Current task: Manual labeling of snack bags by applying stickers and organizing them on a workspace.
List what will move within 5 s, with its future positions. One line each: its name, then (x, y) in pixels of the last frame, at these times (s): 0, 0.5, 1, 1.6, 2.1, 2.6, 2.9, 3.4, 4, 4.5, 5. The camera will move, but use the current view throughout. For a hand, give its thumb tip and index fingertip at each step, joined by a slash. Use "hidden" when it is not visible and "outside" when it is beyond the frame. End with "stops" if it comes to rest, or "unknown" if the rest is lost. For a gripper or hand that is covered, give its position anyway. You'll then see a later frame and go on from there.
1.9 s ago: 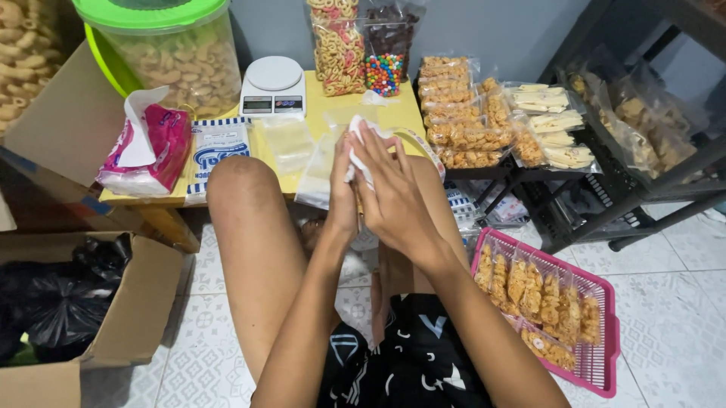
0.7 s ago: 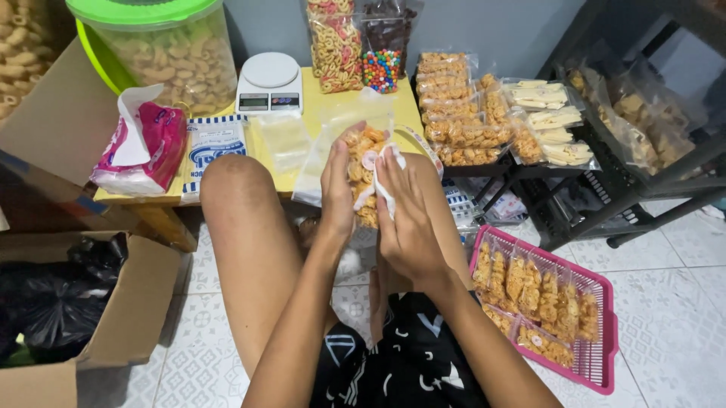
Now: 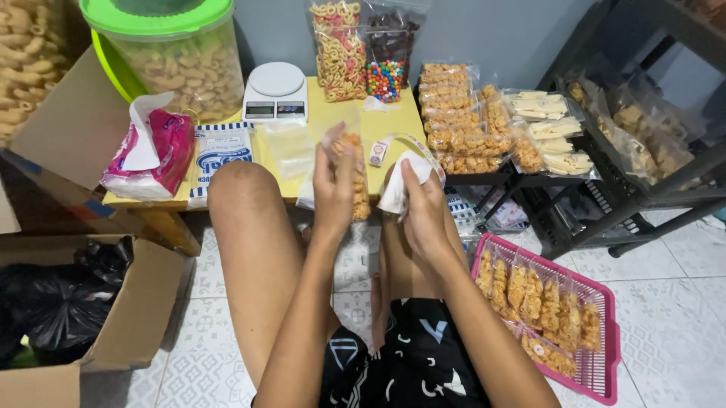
clear bag of orange snacks: (353, 168) (379, 167) (389, 173) (368, 180) (371, 186) (374, 191) (375, 192) (374, 193) (371, 200) (358, 218) (394, 233)
crumpled white tissue: (404, 182) (413, 193) (417, 193) (408, 201) (412, 202) (403, 209) (401, 207) (415, 201) (427, 216) (417, 220) (434, 216)
left hand: (347, 146)/(339, 124) (396, 187)/(406, 154) (402, 178)/(403, 151) (389, 169)/(385, 149) (391, 170)/(390, 153) (390, 192)/(381, 190) (386, 189)/(376, 196) (387, 190)/(379, 200) (376, 186)/(372, 198) (398, 198)/(387, 213) (411, 195)/(413, 196)
right hand: (404, 158)/(391, 161) (411, 150)/(403, 147) (405, 160)/(401, 149) (382, 185)/(384, 167) (390, 187)/(391, 169) (390, 202)/(387, 194) (391, 203)/(393, 201) (393, 198)/(390, 192) (415, 194)/(411, 184) (404, 207)/(405, 188) (423, 207)/(428, 190)

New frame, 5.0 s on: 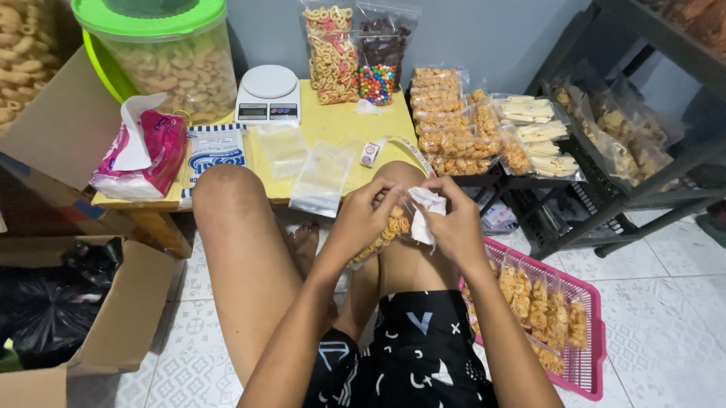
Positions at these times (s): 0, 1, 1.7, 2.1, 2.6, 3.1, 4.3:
clear bag of orange snacks: (386, 231) (403, 250) (406, 252) (404, 243) (402, 250) stops
crumpled white tissue: (424, 214) (443, 240) (445, 243) (451, 253) (449, 256) (446, 243) (440, 242)
left hand: (402, 193)/(404, 194) (424, 215)/(430, 226) (425, 223)/(427, 230) (426, 213)/(424, 220) (429, 218)/(426, 222) (425, 221)/(420, 229) (423, 218)/(417, 226)
right hand: (414, 205)/(418, 189) (425, 228)/(431, 211) (429, 233)/(433, 217) (433, 255)/(432, 235) (431, 247)/(428, 239) (425, 234)/(426, 225) (425, 231)/(426, 221)

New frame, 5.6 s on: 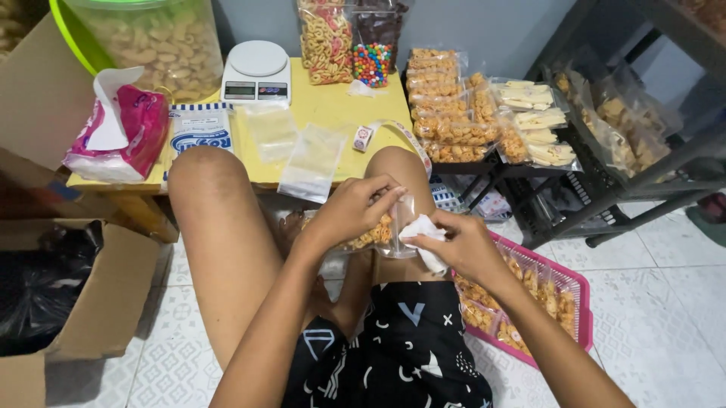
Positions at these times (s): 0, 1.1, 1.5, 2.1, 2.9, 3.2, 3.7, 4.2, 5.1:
clear bag of orange snacks: (374, 235) (374, 255) (378, 271) (398, 244) (393, 249) (400, 248) (398, 246) (393, 237) (390, 238)
crumpled white tissue: (424, 240) (437, 263) (433, 277) (447, 230) (444, 233) (443, 235) (442, 237) (442, 244) (442, 256)
left hand: (399, 194)/(404, 200) (416, 214)/(419, 228) (419, 240)/(425, 252) (423, 212)/(430, 203) (420, 214)/(426, 216) (424, 215)/(427, 215) (427, 214)/(428, 219) (417, 205)/(417, 210) (421, 210)/(421, 216)
right hand: (409, 243)/(418, 232) (433, 272)/(428, 274) (432, 269)/(410, 263) (425, 224)/(428, 216) (424, 221)/(423, 209) (421, 234)/(423, 223) (427, 237)/(429, 221) (418, 242)/(421, 227) (421, 255)/(421, 239)

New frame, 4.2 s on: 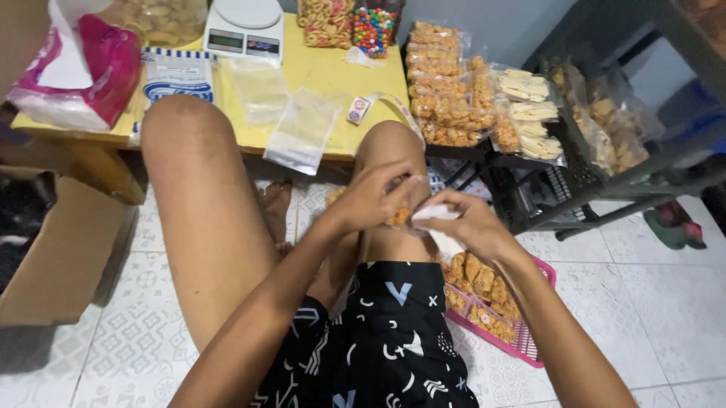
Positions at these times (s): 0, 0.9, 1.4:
crumpled white tissue: (440, 227) (439, 239) (442, 208)
left hand: (420, 185)/(419, 190) (424, 190)/(423, 196) (428, 183)/(434, 188)
right hand: (416, 223)/(420, 208) (418, 236)/(419, 220) (422, 203)/(426, 187)

